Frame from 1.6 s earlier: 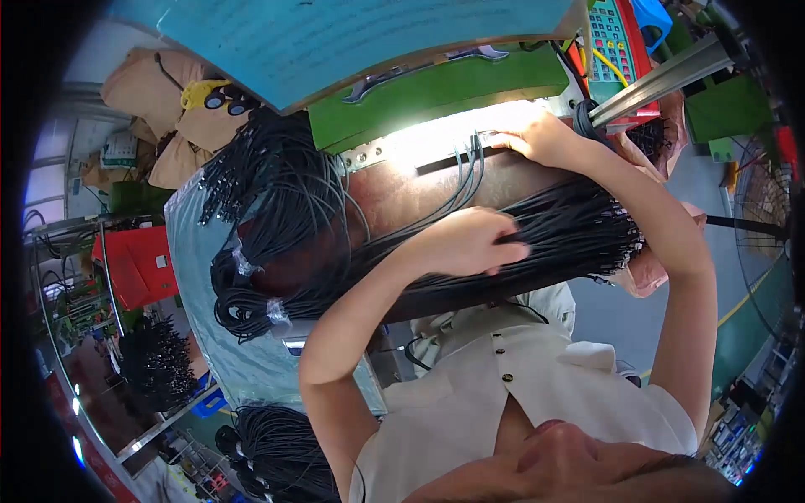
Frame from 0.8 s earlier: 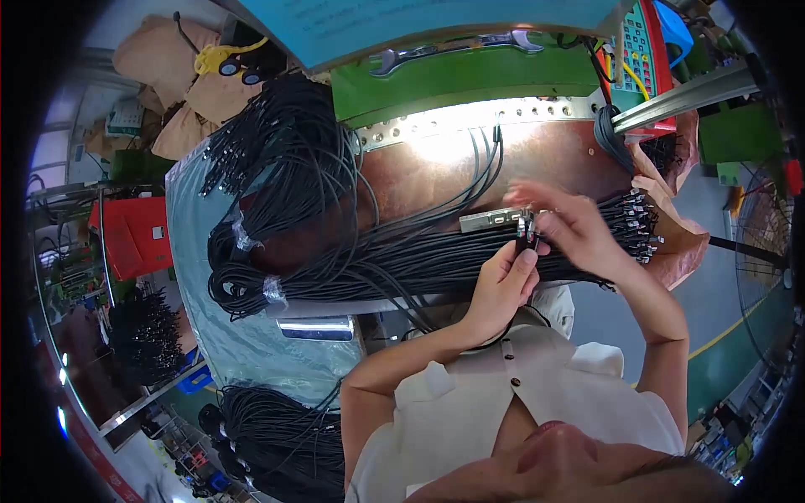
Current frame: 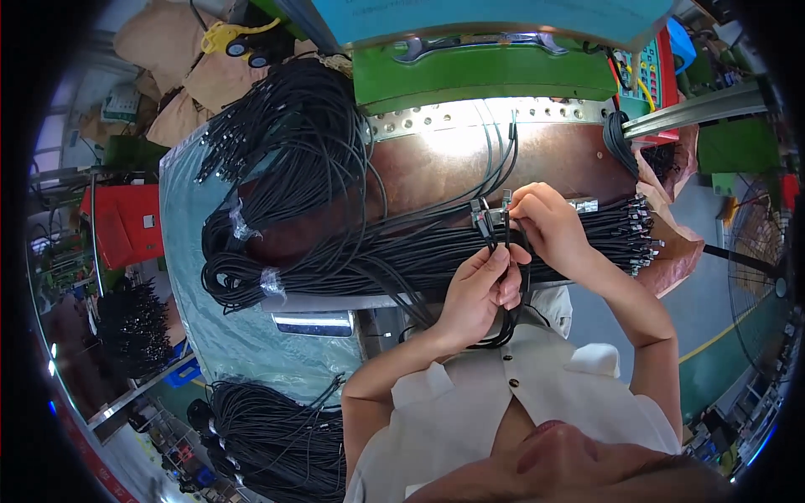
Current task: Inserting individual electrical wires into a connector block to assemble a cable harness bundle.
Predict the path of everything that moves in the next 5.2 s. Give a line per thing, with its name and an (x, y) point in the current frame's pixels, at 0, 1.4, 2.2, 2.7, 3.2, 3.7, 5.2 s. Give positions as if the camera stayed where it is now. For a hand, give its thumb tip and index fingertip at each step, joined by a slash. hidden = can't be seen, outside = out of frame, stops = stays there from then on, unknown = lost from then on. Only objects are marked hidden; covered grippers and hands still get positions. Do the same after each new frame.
metal connector jig bar: hidden hidden hidden hidden hidden (471, 73) (501, 138)
small bunch of black cables: (501, 258) (536, 265) (555, 262) (575, 264) (551, 257) (551, 257) (488, 178)
left hand: (498, 245)/(525, 260) (509, 225)/(534, 240) (570, 247)/(558, 256) (559, 266)/(565, 256) (489, 74)/(506, 81) (501, 152)/(515, 181) (438, 69)/(433, 65)
right hand: (518, 223)/(522, 214) (557, 215)/(563, 210) (585, 237)/(585, 218) (579, 210)/(580, 202) (541, 74)/(534, 64) (498, 84)/(500, 80) (514, 68)/(512, 62)

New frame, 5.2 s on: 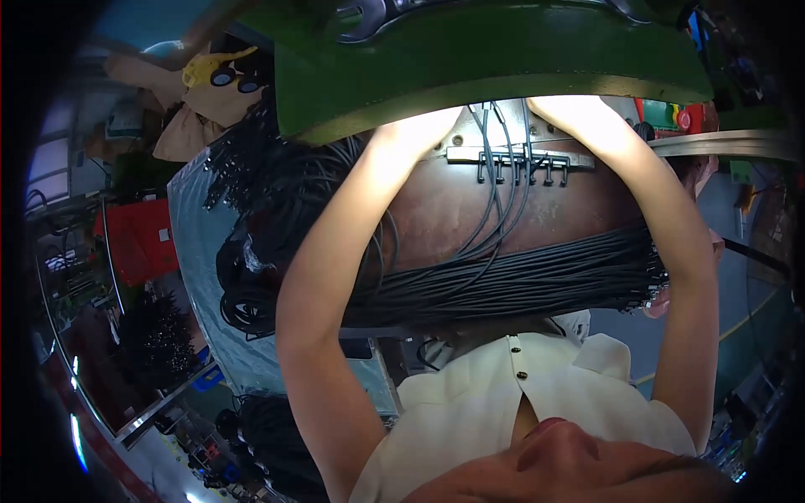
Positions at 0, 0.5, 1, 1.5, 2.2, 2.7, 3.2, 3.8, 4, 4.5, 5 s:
metal connector jig bar: (519, 157) (519, 157) (519, 157) (519, 157) (519, 157) (519, 157) (519, 157) (519, 157) (519, 157) (544, 178) (531, 205)
long straight bundle of black cables: (459, 289) (459, 289) (459, 289) (459, 289) (459, 289) (442, 289) (459, 254) (462, 257) (434, 270) stops
small bunch of black cables: (503, 201) (502, 200) (477, 212) stops
small bunch of black cables: hidden hidden hidden hidden hidden hidden hidden hidden hidden (622, 277) (557, 278)
left hand: (442, 82)/(436, 77) (432, 88)/(425, 78) (424, 275)/(433, 237) (420, 323)/(410, 308) (446, 332)/(439, 311) (537, 324)/(544, 248) (413, 286)/(395, 247) (412, 281)/(402, 271) (536, 283)/(515, 270) (636, 277)/(631, 294) (563, 275)/(580, 275)
right hand: (527, 75)/(524, 68) (514, 75)/(518, 73) (670, 203)/(666, 176) (607, 297)/(614, 285) (623, 280)/(630, 262) (535, 181)/(541, 138) (646, 216)/(662, 189) (618, 273)/(623, 220) (585, 195)/(587, 160) (559, 175)/(550, 159) (575, 199)/(561, 184)

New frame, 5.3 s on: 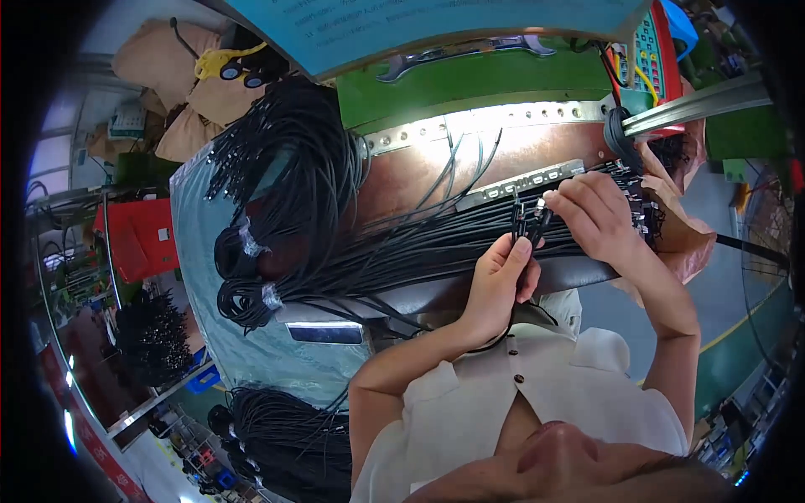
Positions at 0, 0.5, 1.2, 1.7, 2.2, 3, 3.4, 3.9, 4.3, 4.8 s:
small bunch of black cables: (458, 179) (458, 179) (458, 179) (458, 179) (458, 179) (458, 179) (458, 179) (458, 179) (458, 179) (488, 136)
small bunch of black cables: (522, 245) (503, 258) (479, 244) (490, 245) (496, 246) (522, 237) (517, 235) (537, 233) stops
left hand: (523, 236)/(538, 243) (496, 247)/(514, 255) (479, 233)/(503, 239) (488, 231)/(512, 243) (472, 228)/(501, 223) (495, 240)/(504, 227) (473, 215)/(497, 227) (539, 229)/(558, 251) (456, 160)/(464, 159) (490, 85)/(509, 101)
right hand: (562, 213)/(554, 200) (543, 201)/(530, 182) (515, 202)/(507, 191) (509, 204)/(505, 192) (534, 205)/(527, 190) (565, 188)/(561, 173) (550, 186)/(551, 177) (557, 191)/(558, 180) (567, 182)/(565, 174) (543, 57)/(540, 47)

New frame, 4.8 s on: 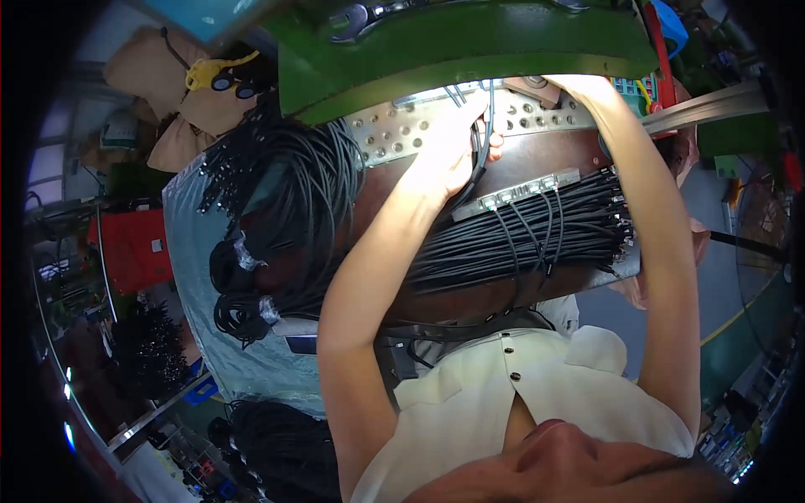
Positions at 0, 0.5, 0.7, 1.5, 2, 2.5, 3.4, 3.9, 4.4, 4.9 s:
metal connector jig bar: hidden (461, 91) (464, 116) (469, 139) stops
small bunch of black cables: (481, 148) (476, 176) (301, 249) hidden hidden hidden hidden hidden hidden hidden
small bunch of black cables: (535, 239) (535, 239) (535, 239) (452, 174) (462, 195) (463, 205) (453, 196) stops
black comb-shaped plastic runner: hidden hidden (473, 132) (489, 155) stops
left hand: (480, 96)/(499, 111) (475, 171)/(484, 198) (243, 197)/(270, 198) (458, 85)/(475, 99) (417, 92)/(413, 90) (421, 92)/(419, 90) (405, 172)/(374, 140) (402, 324)/(400, 313) (397, 315)/(394, 301) (542, 319)/(549, 272)
right hand: (532, 65)/(529, 55) (486, 102)/(478, 86) (496, 134)/(490, 116) (489, 58)/(486, 50) (496, 86)/(500, 82) (484, 87)/(486, 81) (596, 157)/(588, 137) (604, 285)/(600, 266) (594, 268)/(591, 254) (560, 167)/(552, 146)

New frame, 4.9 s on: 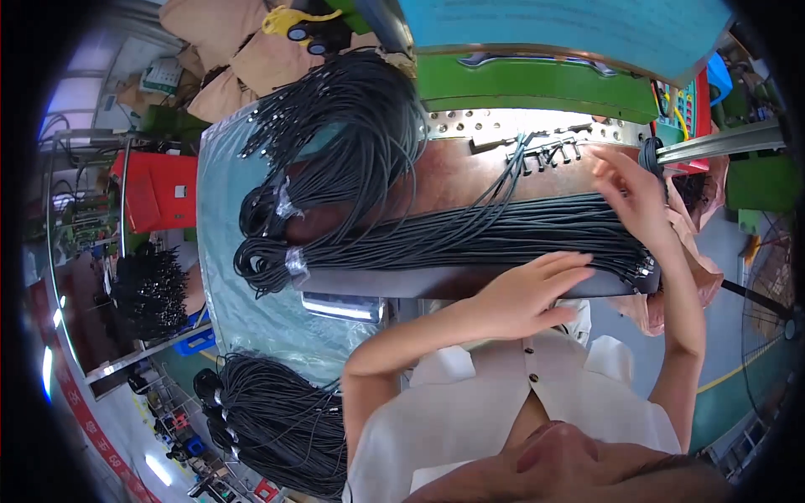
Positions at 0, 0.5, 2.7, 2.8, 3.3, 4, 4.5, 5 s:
metal connector jig bar: (528, 133) (528, 133) (561, 202) (559, 203) (555, 200) (555, 203) (558, 203) (563, 202)
long straight bundle of black cables: (459, 238) (475, 237) stops
small bunch of black cables: hidden hidden (524, 251) (525, 253) (544, 256) (553, 256) (562, 252) (582, 248)
left hand: (571, 315)/(586, 271) (427, 242)/(429, 219) (521, 233)/(544, 247) (523, 233)/(545, 247) (538, 242)/(555, 252) (561, 257)/(576, 275) (552, 207)/(577, 220) (593, 235)/(594, 251)
right hand: (610, 178)/(607, 158) (676, 202)/(676, 182) (551, 212)/(553, 205) (550, 213)/(553, 207) (570, 208)/(573, 197) (586, 216)/(582, 203) (594, 211)/(591, 200) (611, 226)/(610, 204)

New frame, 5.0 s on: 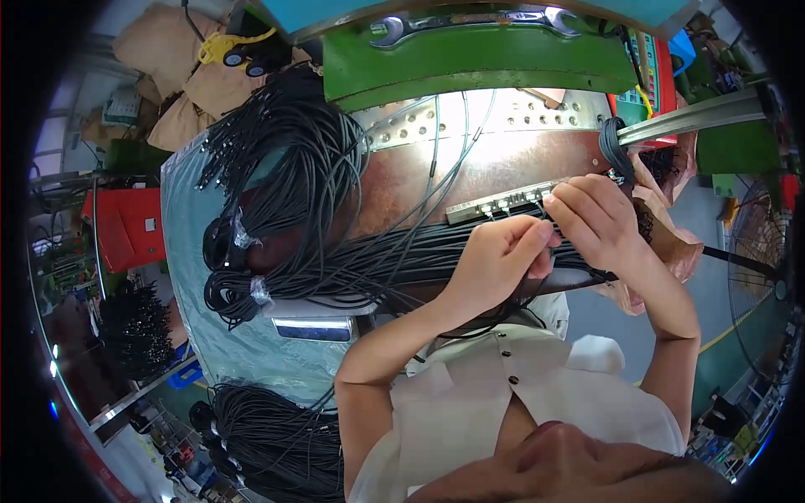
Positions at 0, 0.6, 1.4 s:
left hand: (545, 231)/(550, 245) (492, 238)/(497, 226) (474, 193)/(478, 169)
right hand: (564, 217)/(559, 195) (549, 199)/(549, 190) (550, 200)/(557, 193)

